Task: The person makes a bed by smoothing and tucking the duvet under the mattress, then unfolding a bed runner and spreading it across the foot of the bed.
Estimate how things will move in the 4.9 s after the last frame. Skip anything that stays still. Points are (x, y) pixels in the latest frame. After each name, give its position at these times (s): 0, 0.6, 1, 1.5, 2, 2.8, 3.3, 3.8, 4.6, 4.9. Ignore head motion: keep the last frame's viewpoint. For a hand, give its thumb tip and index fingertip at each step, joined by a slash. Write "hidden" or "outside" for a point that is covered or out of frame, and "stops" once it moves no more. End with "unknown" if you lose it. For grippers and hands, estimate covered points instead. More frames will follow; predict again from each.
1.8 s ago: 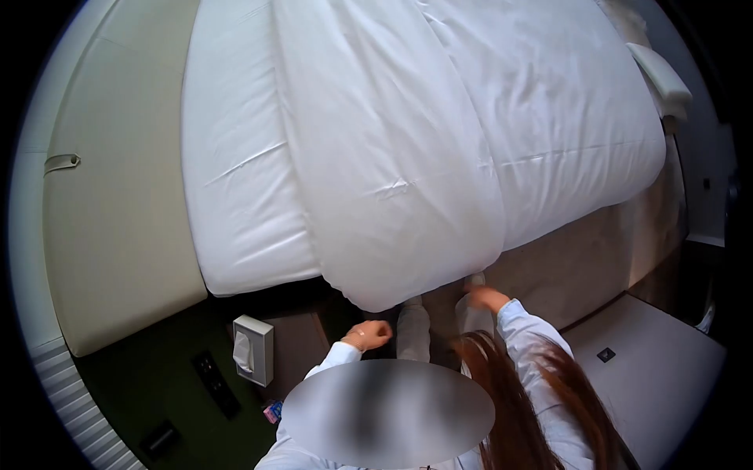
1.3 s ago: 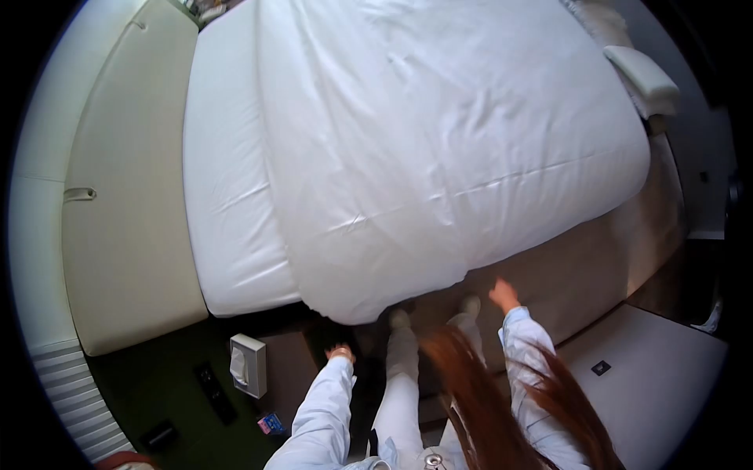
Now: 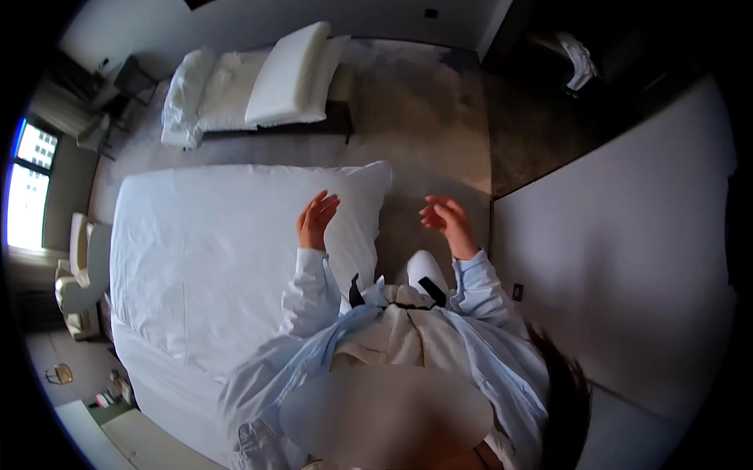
white duvet: (224, 270) (224, 270) (224, 270) (224, 270) (224, 270) (198, 270) (208, 270) (187, 208) (196, 200) (205, 206)
left hand: (313, 203)/(324, 194) (278, 129)/(283, 126) (255, 134)/(258, 133) (220, 136)/(220, 137) (192, 166)/(196, 166) (265, 190)/(265, 189) (281, 174)/(279, 182) (257, 122)/(254, 131) (280, 121)/(278, 130) (316, 131)/(312, 140)
right hand: (439, 206)/(430, 201) (377, 67)/(370, 68) (309, 68)/(304, 71) (263, 55)/(258, 59) (212, 99)/(211, 102) (209, 183)/(212, 185) (204, 180)/(210, 185) (163, 145)/(157, 148) (165, 134)/(167, 140) (176, 137)/(172, 145)

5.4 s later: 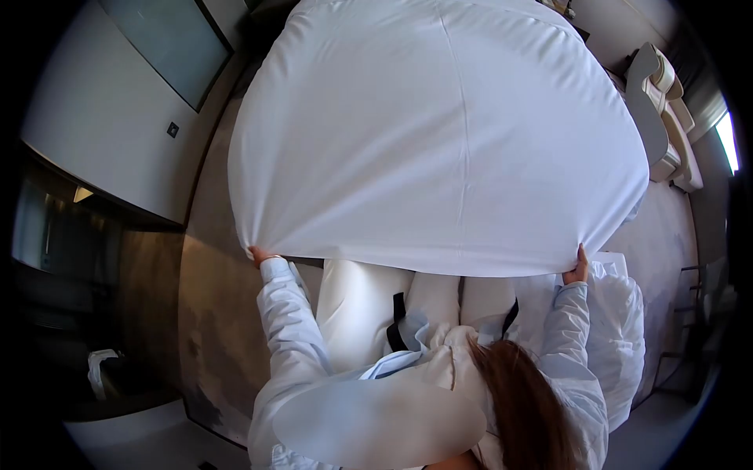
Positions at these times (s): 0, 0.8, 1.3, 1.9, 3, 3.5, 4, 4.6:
white duvet: (441, 117) (535, 101) (565, 111) (584, 111) (498, 83) stops
left hand: (249, 241)/(253, 237) (437, 185)/(441, 168) (525, 191)/(534, 186) (503, 190)/(508, 190) (379, 235)/(373, 235) (452, 145)/(451, 121) (400, 156)/(395, 138) (297, 208)/(301, 210)
right hand: (581, 244)/(573, 239) (582, 261)/(573, 252) (616, 214)/(609, 204) (623, 269)/(618, 270) (551, 221)/(547, 214) (526, 135)/(524, 120) (557, 233)/(550, 227) (356, 88)/(344, 92)

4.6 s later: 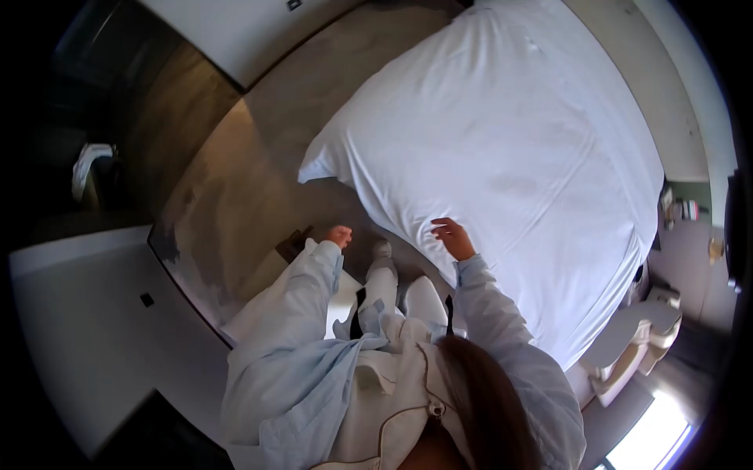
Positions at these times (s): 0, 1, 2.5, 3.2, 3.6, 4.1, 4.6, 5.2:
white duvet: (512, 159) (512, 159) (422, 158) (479, 165) stops
left hand: (348, 231)/(350, 231) (262, 59)/(267, 62) (362, 160)/(370, 161) (298, 149)/(299, 147) (313, 103)/(311, 104) (358, 29)/(360, 35) (395, 14)/(395, 19) (453, 19)/(452, 24)
right hand: (442, 231)/(434, 223) (336, 111)/(336, 105) (300, 195)/(294, 193) (323, 194)/(324, 194) (286, 174)/(288, 172) (368, 57)/(368, 54) (404, 49)/(403, 49) (425, 30)/(432, 33)

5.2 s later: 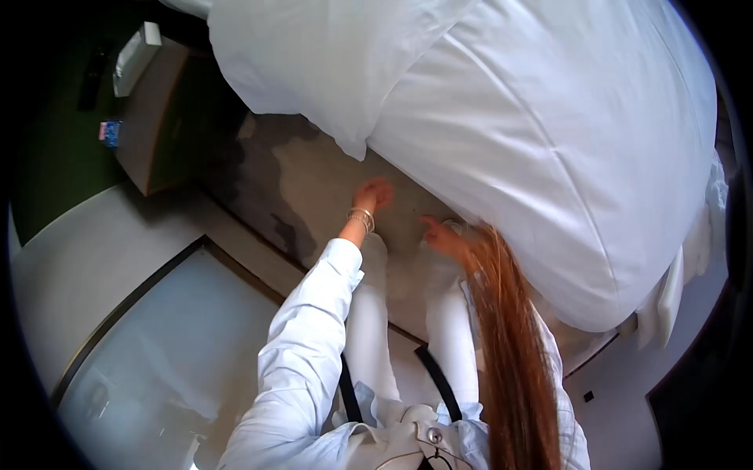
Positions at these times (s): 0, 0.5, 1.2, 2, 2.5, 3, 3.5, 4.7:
white duvet: (529, 112) (439, 94) (441, 89) (447, 141) (488, 103) (475, 98) (421, 89) (643, 55)
left hand: (374, 184)/(382, 182) (355, 124)/(366, 114) (328, 128)/(338, 115) (336, 165)/(352, 154) (370, 167)/(375, 157) (375, 166)/(373, 154) (313, 130)/(328, 115) (518, 228)/(562, 187)
right hand: (429, 240)/(421, 221) (431, 166)/(430, 158) (421, 163)/(414, 171) (472, 262)/(472, 239) (465, 246)/(459, 236) (484, 256)/(486, 245) (414, 165)/(410, 154) (477, 237)/(478, 219)

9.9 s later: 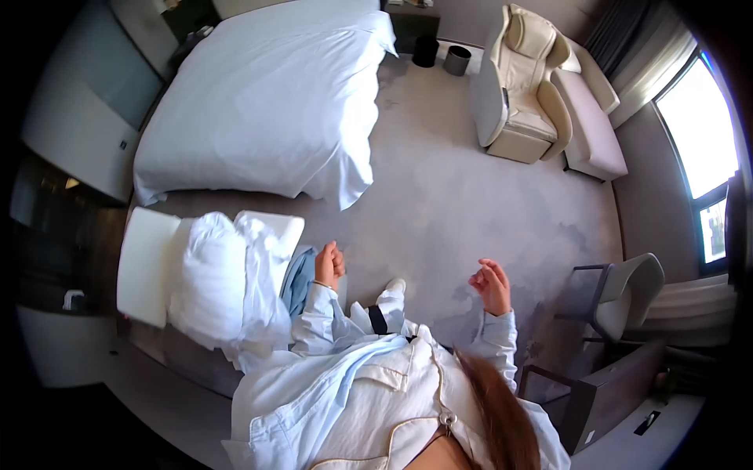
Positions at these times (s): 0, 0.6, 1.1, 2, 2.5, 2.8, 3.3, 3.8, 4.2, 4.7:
white duvet: (265, 106) (265, 106) (265, 106) (338, 77) (341, 74) (341, 74) (332, 65) (319, 77) (338, 88) (334, 107)
left hand: (333, 240)/(329, 257) (405, 80)/(404, 87) (389, 66)/(392, 65) (390, 105)/(392, 108) (396, 112)/(399, 116) (396, 110)/(399, 112) (373, 97)/(375, 105) (382, 101)/(384, 105) (391, 125)/(389, 127) (379, 135)/(374, 132)
right hand: (487, 267)/(482, 261) (519, 110)/(515, 107) (424, 38)/(421, 39) (390, 75)/(388, 77) (390, 56)/(385, 62) (403, 52)/(399, 58) (390, 51)/(392, 58) (399, 65)/(396, 72) (392, 62)/(389, 69) (390, 81)/(387, 89)

